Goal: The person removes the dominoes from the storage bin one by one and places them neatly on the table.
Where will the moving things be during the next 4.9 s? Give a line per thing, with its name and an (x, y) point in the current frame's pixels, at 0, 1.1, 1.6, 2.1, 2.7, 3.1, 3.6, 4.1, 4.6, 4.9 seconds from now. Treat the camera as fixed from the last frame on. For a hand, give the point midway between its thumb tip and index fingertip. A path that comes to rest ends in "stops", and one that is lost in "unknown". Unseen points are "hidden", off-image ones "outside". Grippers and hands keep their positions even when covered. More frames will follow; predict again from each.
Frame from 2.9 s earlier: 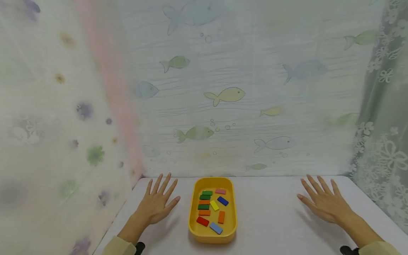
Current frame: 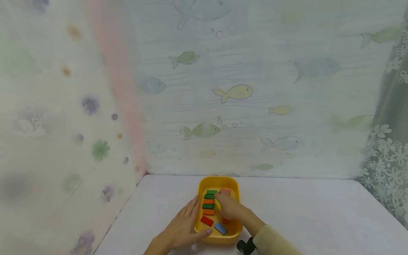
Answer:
yellow domino: (218, 205) (215, 202) (230, 191) (246, 186) (249, 192) stops
right hand: (215, 205) (210, 205) (224, 193) (241, 188) (245, 193) (243, 195) (245, 194) (245, 191) (221, 202) (210, 214)

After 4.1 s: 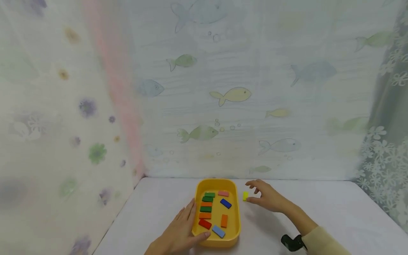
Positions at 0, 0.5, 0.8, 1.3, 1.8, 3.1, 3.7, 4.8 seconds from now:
red domino: (205, 224) (205, 224) (205, 224) (203, 225) (202, 226) (245, 194) (260, 194) (257, 197)
right hand: (243, 193) (219, 204) (208, 216) (199, 227) (199, 227) (241, 196) (257, 196) (256, 198)

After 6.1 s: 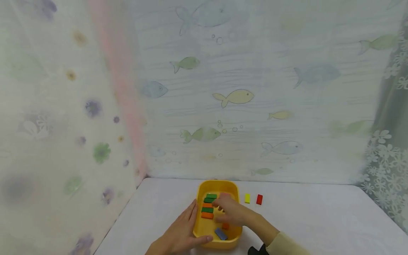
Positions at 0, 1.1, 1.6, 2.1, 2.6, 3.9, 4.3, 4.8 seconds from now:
orange domino: (207, 215) (204, 221) (207, 216) (230, 201) (255, 194) (269, 200) stops
right hand: (211, 213) (201, 224) (204, 217) (226, 202) (251, 195) (265, 200) (260, 198) (242, 199)

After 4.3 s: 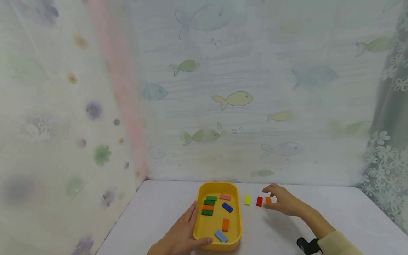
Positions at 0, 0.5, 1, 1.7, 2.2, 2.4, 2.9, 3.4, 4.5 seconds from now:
right hand: (260, 200) (242, 201) (226, 205) (211, 213) (206, 216) (206, 217) stops

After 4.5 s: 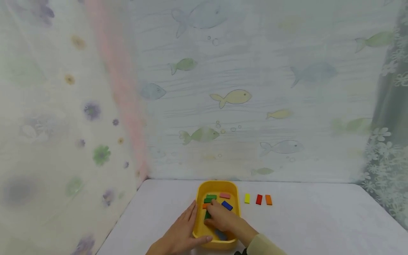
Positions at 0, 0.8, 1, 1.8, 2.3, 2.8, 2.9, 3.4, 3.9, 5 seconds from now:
dark green domino: (208, 215) (235, 191) (249, 188) (278, 198) (276, 199) stops
orange domino: (206, 206) (206, 206) (206, 206) (206, 206) (206, 206) (206, 206) (206, 206) (206, 206) (206, 206) (204, 222)
dark green domino: (208, 200) (208, 200) (208, 200) (208, 200) (208, 200) (208, 200) (208, 200) (208, 200) (208, 200) (207, 216)
right hand: (203, 217) (230, 194) (244, 190) (272, 199) (271, 201) (275, 199) (274, 197) (246, 193) (209, 203) (201, 220)

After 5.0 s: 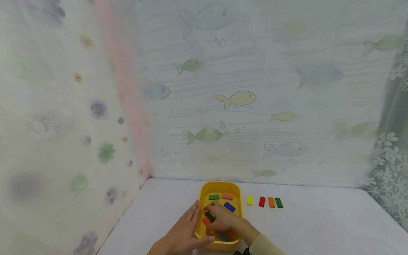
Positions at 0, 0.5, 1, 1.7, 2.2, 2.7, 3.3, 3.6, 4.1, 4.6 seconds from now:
orange domino: (207, 222) (207, 222) (206, 221) (207, 216) (206, 216) (209, 210) (223, 202) (237, 200) (266, 197) (285, 199)
right hand: (203, 220) (203, 223) (203, 222) (204, 218) (201, 216) (205, 210) (217, 205) (231, 201) (259, 198) (280, 200)

